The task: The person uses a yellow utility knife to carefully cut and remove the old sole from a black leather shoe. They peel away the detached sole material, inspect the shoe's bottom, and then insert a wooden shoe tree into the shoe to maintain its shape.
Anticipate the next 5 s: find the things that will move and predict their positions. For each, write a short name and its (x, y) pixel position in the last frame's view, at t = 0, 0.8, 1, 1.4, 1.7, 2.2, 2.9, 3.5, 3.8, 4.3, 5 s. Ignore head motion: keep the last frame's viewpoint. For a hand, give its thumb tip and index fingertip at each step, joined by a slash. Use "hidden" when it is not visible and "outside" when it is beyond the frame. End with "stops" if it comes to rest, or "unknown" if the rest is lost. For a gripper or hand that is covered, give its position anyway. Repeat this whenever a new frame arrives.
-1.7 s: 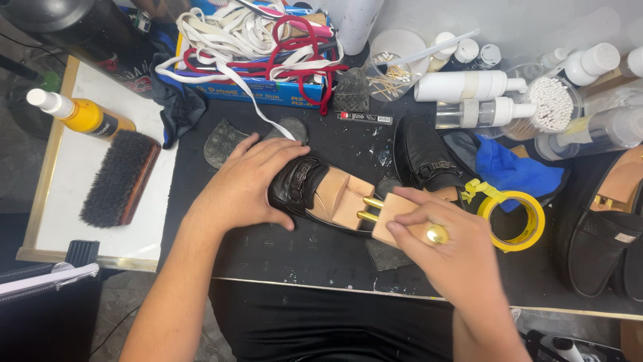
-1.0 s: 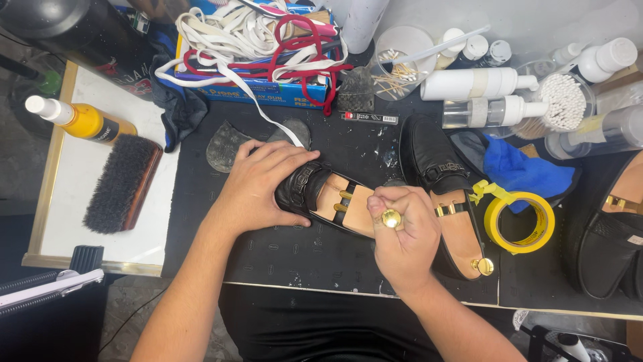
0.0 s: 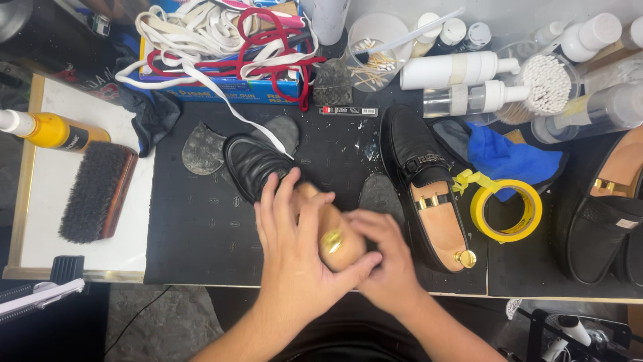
black leather loafer: (286, 191) (282, 200) (281, 197) (283, 196) (281, 197) (282, 196) (279, 195) (278, 201) (277, 203) (280, 196) (380, 245)
wooden shoe tree with brass knob: (327, 226) (306, 224) (304, 222) (307, 220) (305, 221) (307, 223) (304, 224) (305, 231) (303, 232) (306, 226) (336, 229)
left hand: (373, 257)/(325, 193) (347, 275)/(278, 211) (345, 272)/(285, 213) (347, 271)/(305, 225) (343, 270)/(306, 224) (342, 273)/(301, 227) (313, 271)/(301, 259) (299, 266)/(290, 253) (291, 264)/(293, 255) (315, 273)/(304, 260) (353, 284)/(341, 201)
right hand: (336, 265)/(354, 214) (346, 269)/(311, 239) (344, 271)/(308, 235) (349, 267)/(306, 238) (345, 262)/(305, 236) (343, 281)/(302, 234) (339, 266)/(319, 245) (334, 272)/(310, 225) (336, 270)/(305, 215) (338, 269)/(313, 215) (343, 276)/(396, 204)

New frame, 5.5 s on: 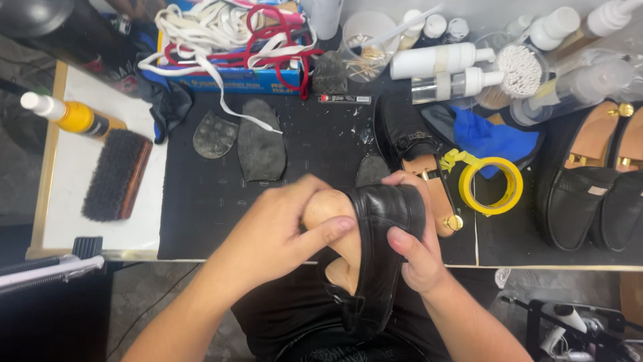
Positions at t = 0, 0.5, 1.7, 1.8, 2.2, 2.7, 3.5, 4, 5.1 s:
black leather loafer: (380, 251) (367, 277) (358, 272) (359, 272) (359, 272) (358, 270) (351, 267) (353, 259) (315, 176)
wooden shoe tree with brass knob: (337, 233) (331, 258) (328, 258) (327, 257) (327, 253) (327, 252) (325, 265) (329, 261) hidden
left hand: (350, 235)/(331, 203) (350, 280)/(330, 252) (343, 256)/(337, 223) (341, 252)/(337, 223) (337, 257)/(338, 223) (320, 227)/(333, 222) (327, 206)/(328, 215) (328, 187)/(328, 204) (305, 153)/(291, 106)
right hand: (397, 237)/(393, 184) (376, 256)/(377, 215) (374, 233)/(355, 204) (372, 234)/(355, 205) (379, 227)/(358, 204) (373, 224)/(355, 203) (359, 229)/(342, 197) (363, 221)/(342, 189) (358, 265)/(362, 194)

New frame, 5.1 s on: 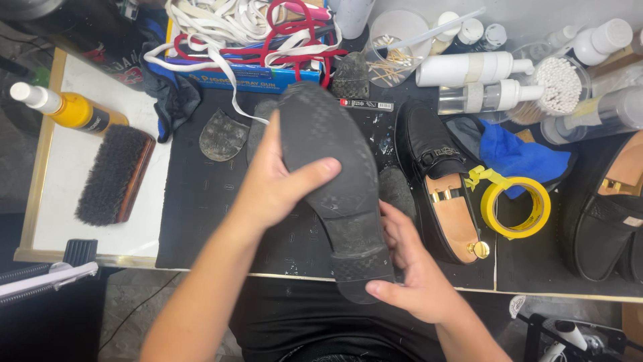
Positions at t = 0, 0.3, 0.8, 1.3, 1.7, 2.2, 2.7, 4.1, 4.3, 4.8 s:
black leather loafer: (337, 189) (362, 180) (376, 179) (391, 185) (362, 171) (358, 173) (358, 186) (368, 168) stops
black leather loafer with shoe tree inside: (438, 179) (438, 179) (438, 179) (438, 179) (438, 179) (461, 181) (460, 175) (448, 173) stops
left hand: (329, 167)/(315, 113) (364, 199)/(332, 103) (354, 228)/(335, 114) (370, 242)/(347, 134) (393, 222)/(322, 114) (383, 217)/(331, 123) (387, 228)/(344, 139) (372, 210)/(336, 129) (375, 206)/(336, 127) (375, 195)/(334, 125)
right hand: (376, 286)/(382, 209) (367, 280)/(379, 201) (365, 274)/(385, 201) (364, 276)/(400, 202) (383, 267)/(408, 211) (440, 227)/(495, 178) (465, 242)/(411, 191) (449, 218)/(416, 177) stops

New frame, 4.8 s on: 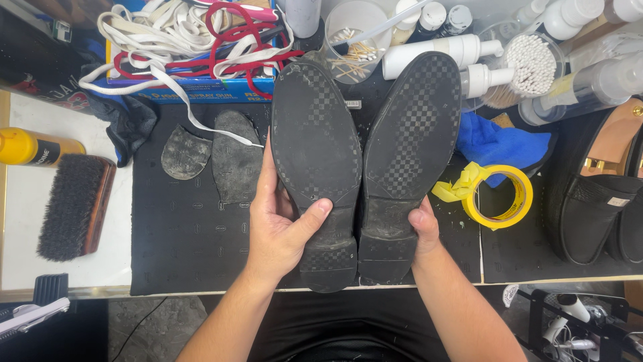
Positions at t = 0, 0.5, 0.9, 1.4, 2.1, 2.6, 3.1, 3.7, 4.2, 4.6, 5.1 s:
black leather loafer: (320, 175) (322, 176) (323, 177) (322, 176) (327, 176) (331, 178) (325, 176) (242, 178) (260, 192) stops
wooden shoe tree with brass knob: hidden hidden hidden hidden hidden hidden hidden (181, 198) (227, 215) stops
black leather loafer with shoe tree inside: (404, 171) (405, 171) (406, 171) (405, 170) (408, 173) (414, 174) (411, 176) (406, 169) (398, 160) (394, 168) (420, 173)
left hand: (327, 204)/(277, 132) (295, 219)/(278, 133) (296, 222)/(279, 130) (294, 219)/(278, 130) (310, 233)/(279, 129) (321, 236)/(279, 132) (332, 223)/(280, 130) (258, 202)/(286, 158) (314, 228)/(307, 184) (386, 216)/(378, 154) (397, 212)/(376, 141)
right hand: (412, 214)/(385, 170) (414, 215)/(387, 173) (417, 214)/(387, 174) (416, 213)/(387, 174) (420, 215)/(387, 179) (420, 221)/(391, 182) (413, 224)/(381, 179) (395, 233)/(369, 177) (412, 202)/(373, 169) (404, 237)/(410, 229) outside/(314, 361)

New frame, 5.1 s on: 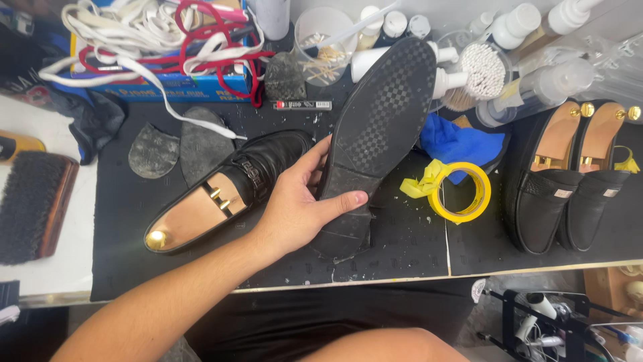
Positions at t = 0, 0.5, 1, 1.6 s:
black leather loafer with shoe tree inside: (372, 149) (374, 146) (378, 116) (366, 135)
left hand: (363, 198)/(343, 134) (360, 201)/(343, 139) (354, 175)/(331, 117) (342, 176)/(326, 132)
right hand: (287, 357)/(291, 351) (316, 358)/(323, 355) (373, 175)/(393, 116) (360, 185)/(394, 129)

